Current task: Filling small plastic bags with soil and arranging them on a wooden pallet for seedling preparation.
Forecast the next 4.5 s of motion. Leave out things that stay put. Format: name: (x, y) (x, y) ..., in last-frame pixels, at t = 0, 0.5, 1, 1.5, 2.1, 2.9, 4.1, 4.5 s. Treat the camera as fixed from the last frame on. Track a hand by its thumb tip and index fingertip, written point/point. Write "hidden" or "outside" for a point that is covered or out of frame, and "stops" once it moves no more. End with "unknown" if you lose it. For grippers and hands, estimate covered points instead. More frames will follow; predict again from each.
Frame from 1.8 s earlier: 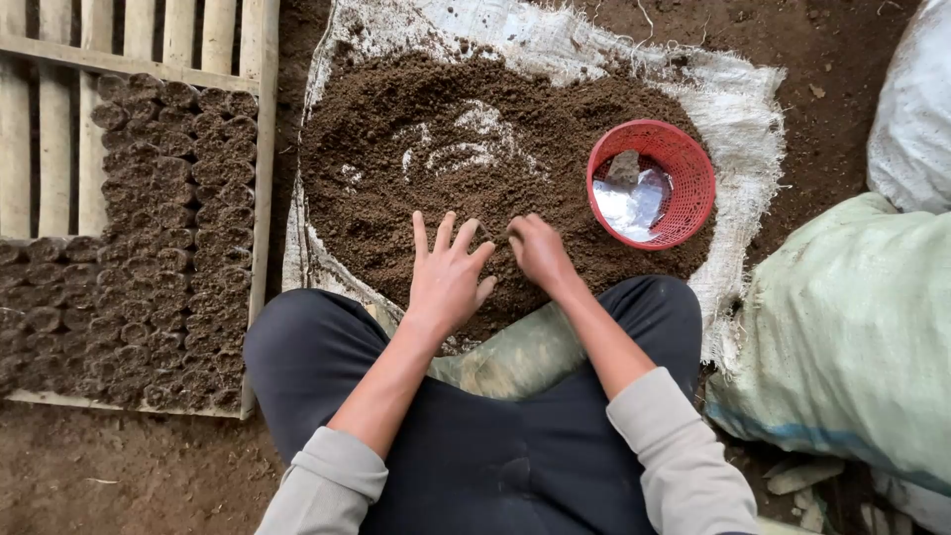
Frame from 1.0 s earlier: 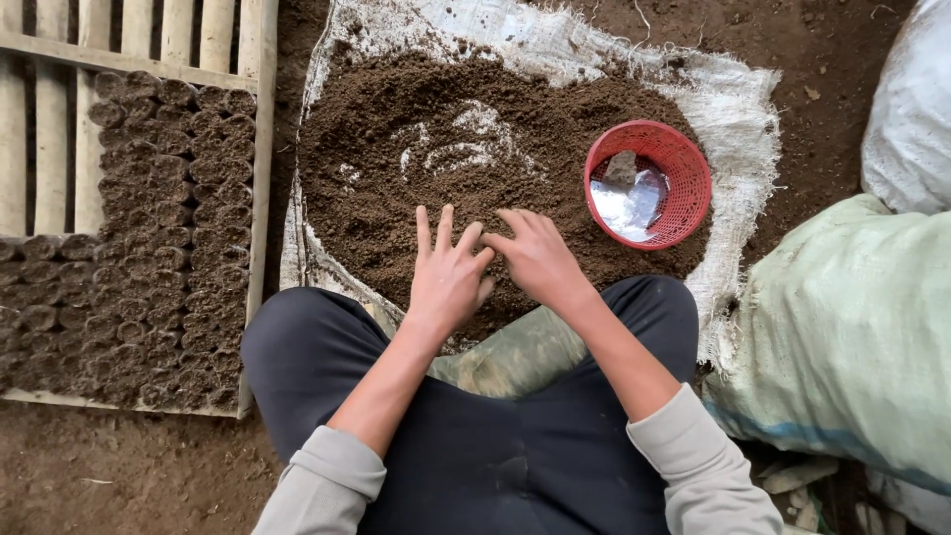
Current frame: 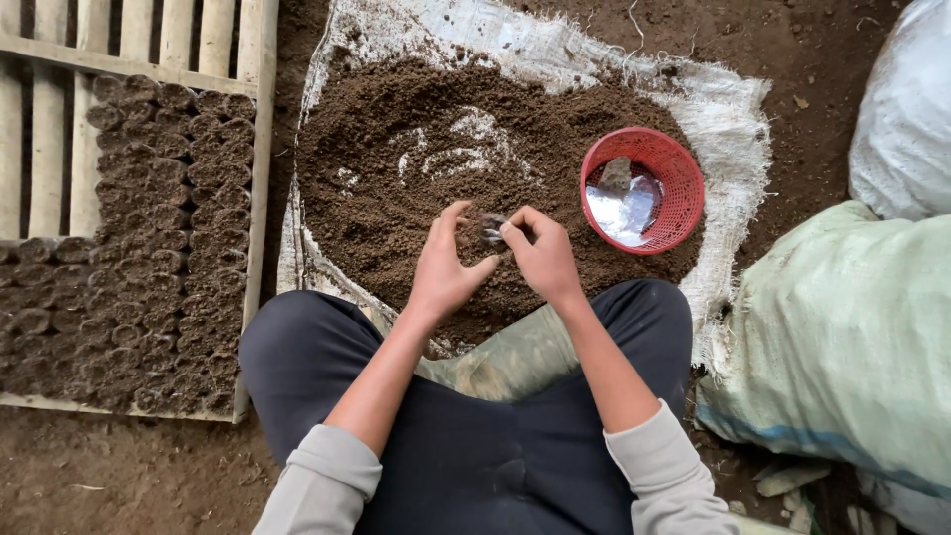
small clear plastic seedling bag: (493, 230) (474, 246) stops
left hand: (495, 262)/(469, 203) (490, 259)/(493, 228) (487, 262)/(495, 236) (493, 259)/(494, 239) (484, 267)/(503, 234) (491, 274)/(502, 242) (489, 255)/(492, 229) (488, 259)/(492, 231)
right hand: (506, 226)/(502, 241) (508, 248)/(487, 224) (500, 256)/(478, 234) (486, 256)/(480, 251) (494, 255)/(484, 232) (500, 262)/(475, 247) (493, 254)/(485, 226) (516, 245)/(508, 237)

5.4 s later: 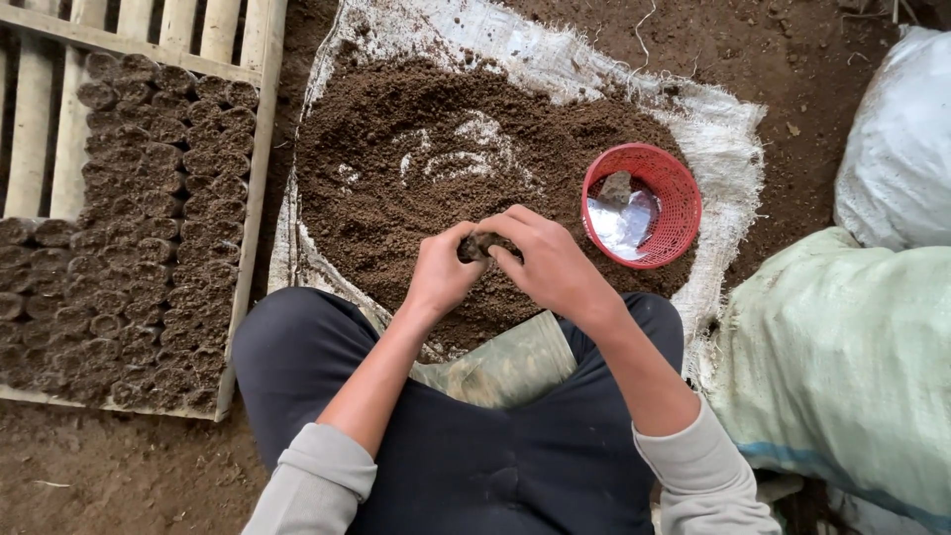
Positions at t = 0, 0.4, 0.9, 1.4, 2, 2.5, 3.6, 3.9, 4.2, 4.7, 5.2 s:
left hand: (482, 260)/(490, 236) (491, 260)/(493, 235) (493, 266)/(497, 243) (494, 264)/(502, 248) (494, 274)/(499, 254) (501, 265)/(503, 249) (501, 278)/(505, 253) (501, 275)/(505, 257) (499, 275)/(504, 251) (482, 262)/(504, 218) (499, 264)/(508, 237)
right hand: (497, 249)/(477, 232) (519, 260)/(493, 246) (524, 237)/(520, 223) (509, 270)/(481, 259) (506, 254)/(502, 246) (513, 263)/(497, 252) (509, 273)/(478, 256) (506, 271)/(481, 256) (505, 264)/(500, 253) (489, 259)/(492, 257) (514, 261)/(483, 246)

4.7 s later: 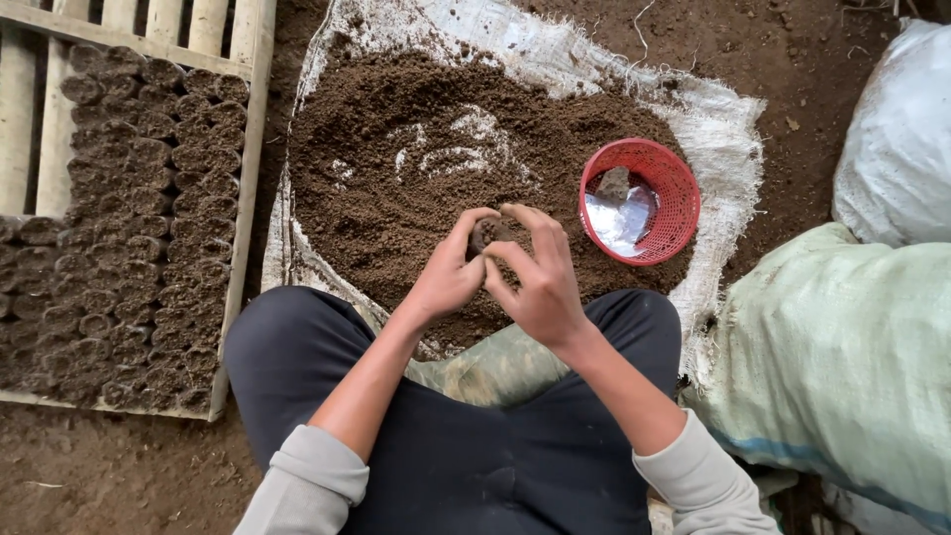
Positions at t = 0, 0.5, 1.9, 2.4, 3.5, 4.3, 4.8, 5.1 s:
left hand: (479, 258)/(501, 213) (496, 261)/(506, 233) (486, 244)/(486, 216) (483, 253)/(488, 223) (484, 256)/(488, 226) (488, 264)/(498, 232) (501, 261)/(500, 236) (501, 265)/(502, 236)
right hand: (487, 255)/(490, 253) (513, 258)/(481, 242) (491, 245)/(491, 203) (514, 254)/(510, 244) (498, 238)/(471, 228) (509, 248)/(478, 223) (514, 247)/(483, 230) (510, 259)/(482, 243)

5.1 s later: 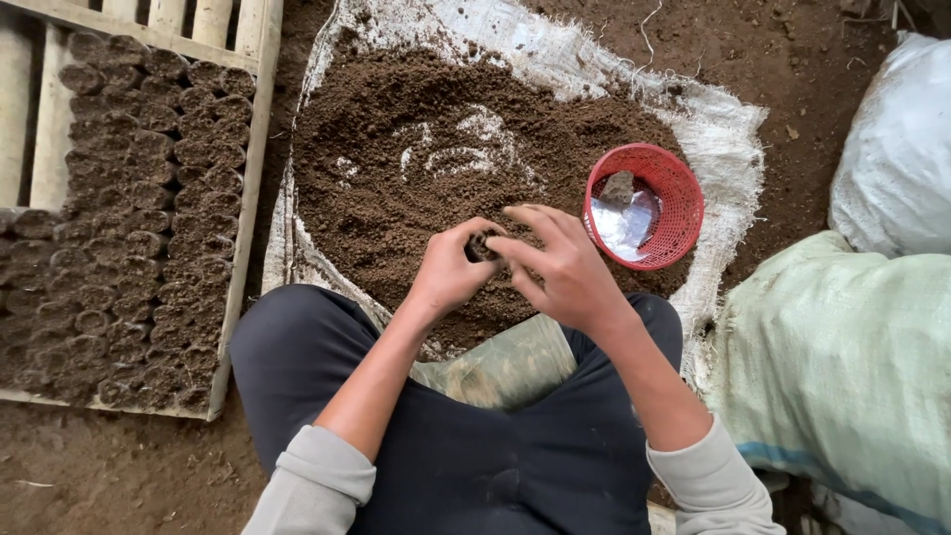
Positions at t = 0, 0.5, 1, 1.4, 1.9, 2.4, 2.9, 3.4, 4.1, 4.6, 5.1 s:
left hand: (505, 265)/(507, 236) (508, 268)/(510, 241) (507, 264)/(510, 241) (507, 268)/(511, 245) (506, 269)/(512, 246) (496, 265)/(500, 240) (493, 258)/(488, 227) (496, 259)/(499, 226) stops
right hand: (517, 259)/(489, 243) (522, 259)/(495, 243) (527, 260)/(494, 236) (531, 264)/(502, 252) (523, 253)/(497, 239) (535, 239)/(506, 223) (489, 220)/(511, 188) (503, 250)/(502, 245) (492, 245)/(483, 225) (530, 235)/(514, 221) (516, 256)/(493, 232)

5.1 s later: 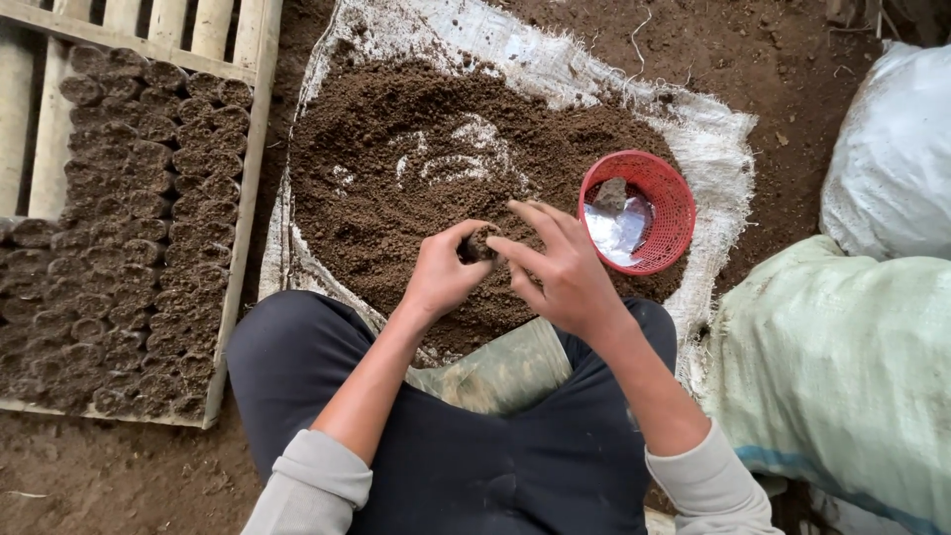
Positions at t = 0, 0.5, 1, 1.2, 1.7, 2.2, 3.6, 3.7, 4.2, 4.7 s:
left hand: (493, 255)/(498, 233) (496, 270)/(500, 240) (500, 274)/(503, 239) (500, 268)/(503, 239) (500, 273)/(504, 240) (498, 271)/(504, 239) (500, 271)/(505, 237) (496, 269)/(501, 236) (493, 256)/(491, 226) (483, 257)/(490, 223)
right hand: (513, 262)/(490, 238) (516, 252)/(503, 236) (517, 259)/(510, 247) (515, 267)/(489, 249) (524, 266)/(499, 252) (524, 256)/(486, 242) (517, 260)/(482, 235) (513, 263)/(480, 234) (492, 263)/(516, 213) (488, 263)/(486, 241)

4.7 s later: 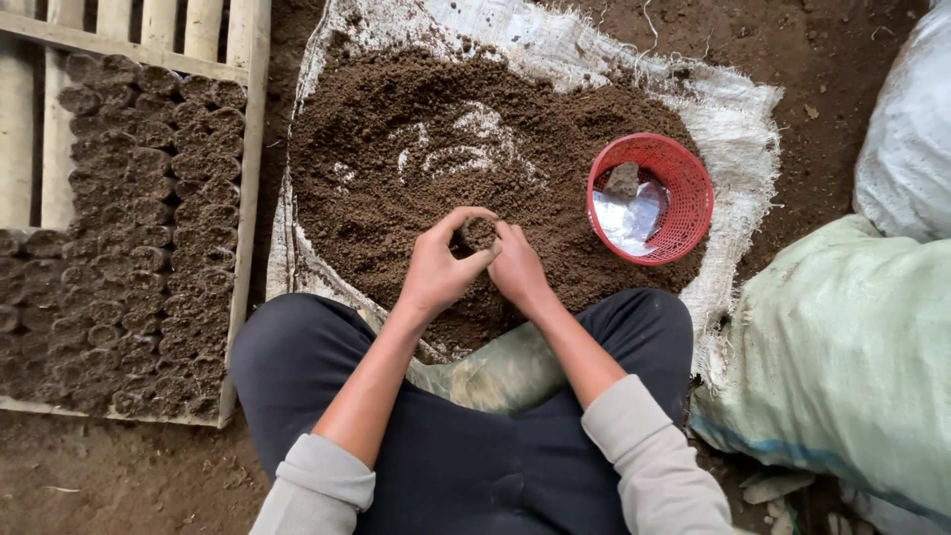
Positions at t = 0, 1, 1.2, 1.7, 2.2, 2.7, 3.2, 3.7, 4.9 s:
right hand: (497, 255)/(494, 233) (514, 233)/(500, 214) (508, 273)/(481, 232) (483, 294)/(470, 234) (493, 281)/(484, 218) (490, 286)/(478, 226) (514, 245)/(521, 198) (502, 256)/(502, 210) (521, 236)/(507, 220)

